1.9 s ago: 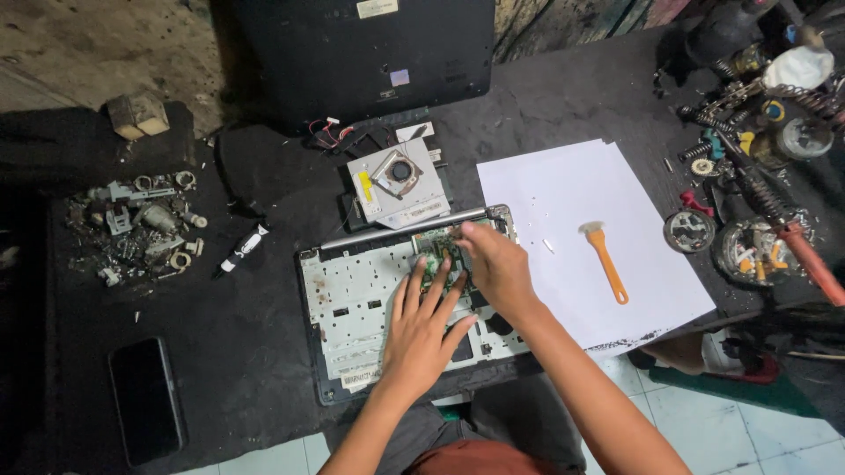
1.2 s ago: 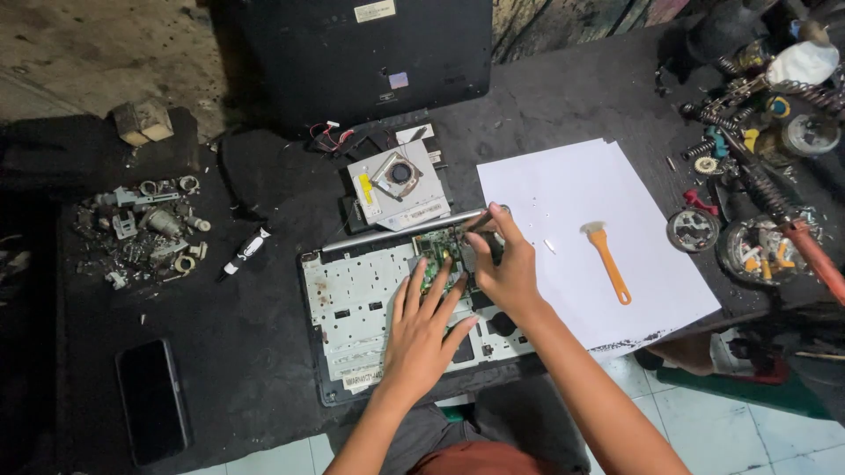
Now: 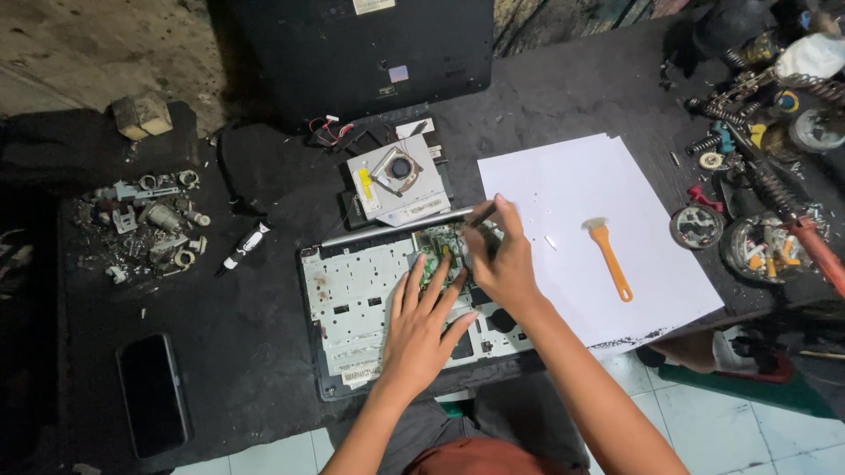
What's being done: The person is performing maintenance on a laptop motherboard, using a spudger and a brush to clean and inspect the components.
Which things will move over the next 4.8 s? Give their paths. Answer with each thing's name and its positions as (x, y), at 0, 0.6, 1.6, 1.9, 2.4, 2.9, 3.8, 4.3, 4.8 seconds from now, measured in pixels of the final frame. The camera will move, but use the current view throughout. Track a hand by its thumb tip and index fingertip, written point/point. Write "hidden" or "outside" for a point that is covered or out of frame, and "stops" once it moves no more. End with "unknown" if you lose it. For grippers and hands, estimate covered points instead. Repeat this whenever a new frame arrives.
black precision screwdriver: (481, 214) (489, 213) (482, 218) (497, 219) (599, 280) (649, 310) (571, 303) stops
orange-handled brush: (609, 259) (609, 259) (609, 259) (609, 259) (609, 259) (609, 259) (606, 259) (629, 258) (478, 315)
small square metal heatsink: (470, 255) (470, 255) (470, 255) (470, 255) (470, 255) (468, 256) (464, 258) (440, 307) (441, 309)
left hand: (476, 316)/(466, 271) (475, 317)/(465, 275) (475, 315)/(466, 274) (477, 319)/(466, 275) (522, 306)/(530, 304) (544, 242)/(547, 220) (477, 273)/(476, 254) (448, 326)/(439, 287) (447, 332)/(437, 284)
right hand: (474, 230)/(498, 197) (479, 226)/(516, 189) (474, 232)/(503, 195) (484, 230)/(533, 194) (573, 289)/(661, 251) (625, 318)/(706, 296) (606, 289)/(633, 285) (636, 292)/(641, 277) (504, 318)/(496, 309)

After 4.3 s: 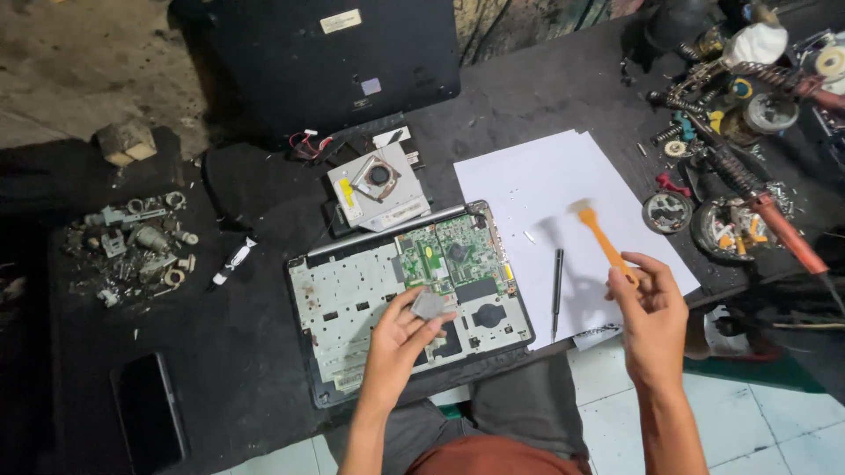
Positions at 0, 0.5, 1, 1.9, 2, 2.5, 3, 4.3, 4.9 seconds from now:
orange-handled brush: (605, 243) (463, 308) (461, 315) (447, 324) (464, 306) (443, 332) (470, 304) (439, 353) (434, 365)
small square metal heatsink: (429, 305) (431, 307) (428, 308) (432, 306) (432, 304) (427, 307) (400, 318) (417, 348) (414, 348)
left hand: (436, 320)/(426, 284) (437, 328)/(424, 282) (436, 331)/(420, 284) (439, 332)/(423, 283) (439, 330)/(425, 282) (435, 329)/(417, 279) (399, 313)/(415, 309) (359, 315)/(442, 290) (354, 311)/(438, 286)
right hand: (613, 274)/(617, 260) (489, 308)/(480, 301) (487, 326)/(479, 319) (480, 326)/(461, 328) (486, 312)/(470, 313) (467, 331)/(459, 331) (506, 306)/(492, 303) (464, 353)/(455, 354) (458, 365)/(445, 369)

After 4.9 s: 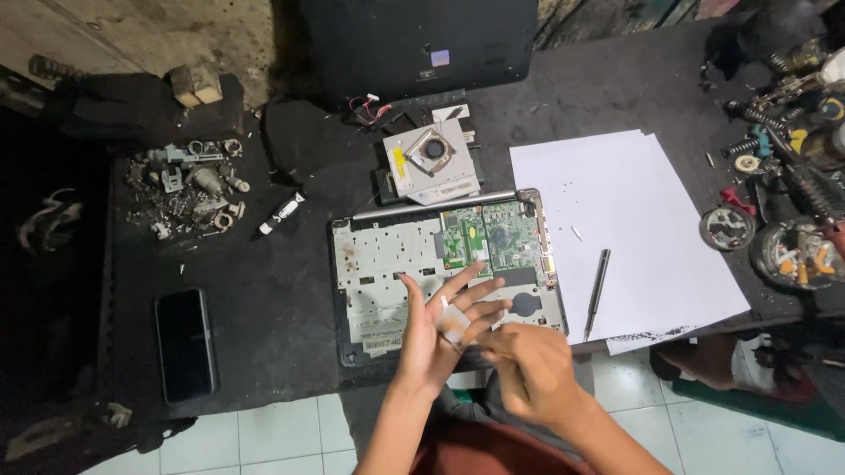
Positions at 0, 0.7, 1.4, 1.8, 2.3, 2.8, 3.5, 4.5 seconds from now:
orange-handled brush: (481, 339) (489, 331) (499, 348) (503, 324) (517, 318) (514, 326) (541, 352) hidden
small square metal heatsink: (452, 323) (451, 319) (450, 319) (451, 318) (467, 301) (466, 302) (446, 312) (620, 192)
left hand: (403, 276)/(486, 266) (426, 278)/(480, 264) (421, 278)/(451, 304) (399, 291)/(480, 266) (447, 288)/(472, 276) (449, 289)/(467, 271) (427, 301)/(451, 293) (403, 288)/(409, 279)
right hand: (504, 343)/(489, 344) (514, 329)/(503, 328) (523, 356)/(513, 354) (526, 327)/(519, 319) (530, 316)/(527, 314) (519, 324)/(512, 326) (544, 308)/(537, 335) (646, 237)/(650, 250)

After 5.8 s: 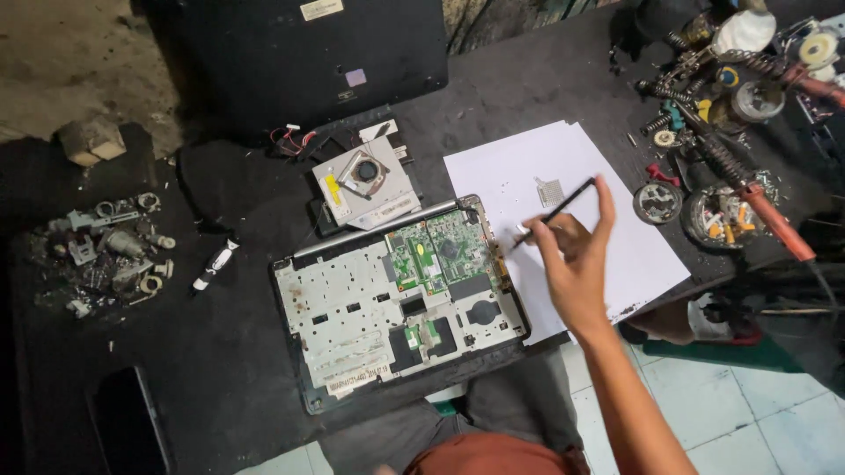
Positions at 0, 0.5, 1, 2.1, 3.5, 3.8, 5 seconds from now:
black precision screwdriver: (552, 214) (514, 187) (508, 187) (496, 184) stops
right hand: (536, 228)/(597, 177) (504, 196)/(552, 160) (499, 197)/(533, 166) (490, 201)/(512, 168) (496, 193)/(529, 167) (497, 198)/(518, 162) (495, 194)/(520, 159)

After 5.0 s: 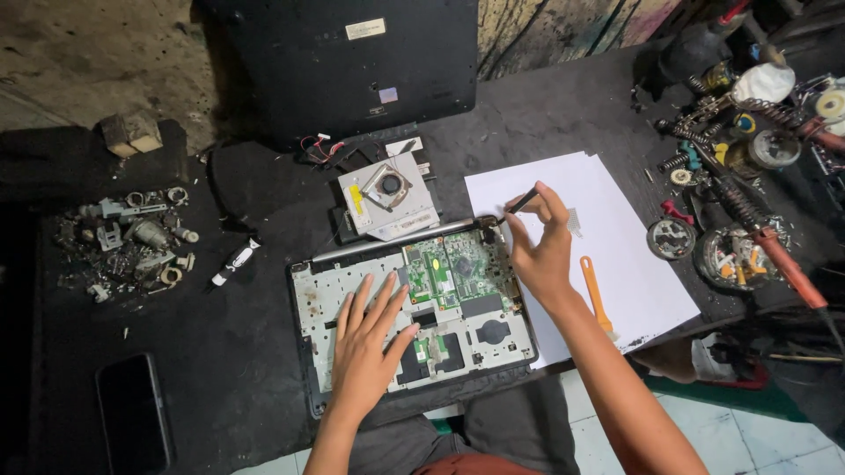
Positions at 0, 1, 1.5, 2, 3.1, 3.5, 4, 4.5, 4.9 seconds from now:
black precision screwdriver: (519, 205) (594, 248) (661, 305) (647, 313) (422, 217) (406, 237) stops
left hand: (416, 328)/(408, 284) (445, 304)/(448, 289) (554, 259)/(553, 253) (511, 253)/(509, 242) (423, 325)/(412, 282) stops
right hand: (511, 216)/(539, 184) (571, 257)/(658, 230) (641, 312)/(731, 304) (631, 319)/(705, 309) (413, 229)/(434, 200) (397, 249)/(406, 220) (413, 242)/(408, 214) (410, 241)/(420, 209) (403, 242)/(415, 213)

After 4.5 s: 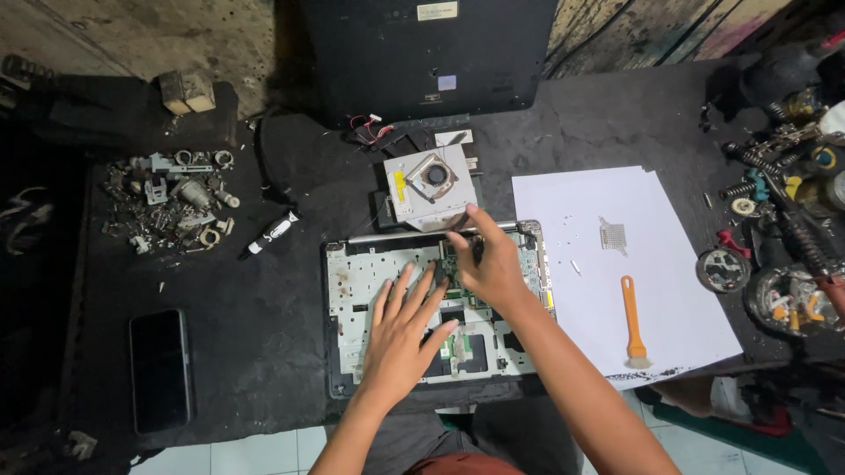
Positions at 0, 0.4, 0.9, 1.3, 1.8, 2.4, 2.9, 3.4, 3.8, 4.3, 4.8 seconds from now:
black precision screwdriver: (462, 224) (458, 228) (461, 222) (457, 228) (457, 221) (529, 223) (684, 296) (714, 333) (680, 284) (665, 290) (665, 290)
left hand: (455, 323)/(448, 281) (456, 324)/(447, 282) (455, 323)/(448, 279) (456, 325)/(447, 281) (456, 327)/(449, 282) (455, 313)/(442, 275) (563, 278)/(562, 279) (549, 262)/(548, 245) (441, 313)/(440, 272) stops
right hand: (453, 236)/(471, 205) (446, 235)/(467, 209) (459, 233)/(473, 202) (451, 235)/(468, 211) (454, 234)/(466, 197) (498, 246)/(572, 193) (658, 299)/(775, 284) (698, 335)/(792, 322) (663, 298)/(677, 297) (603, 305)/(566, 266) (566, 249)/(566, 244)

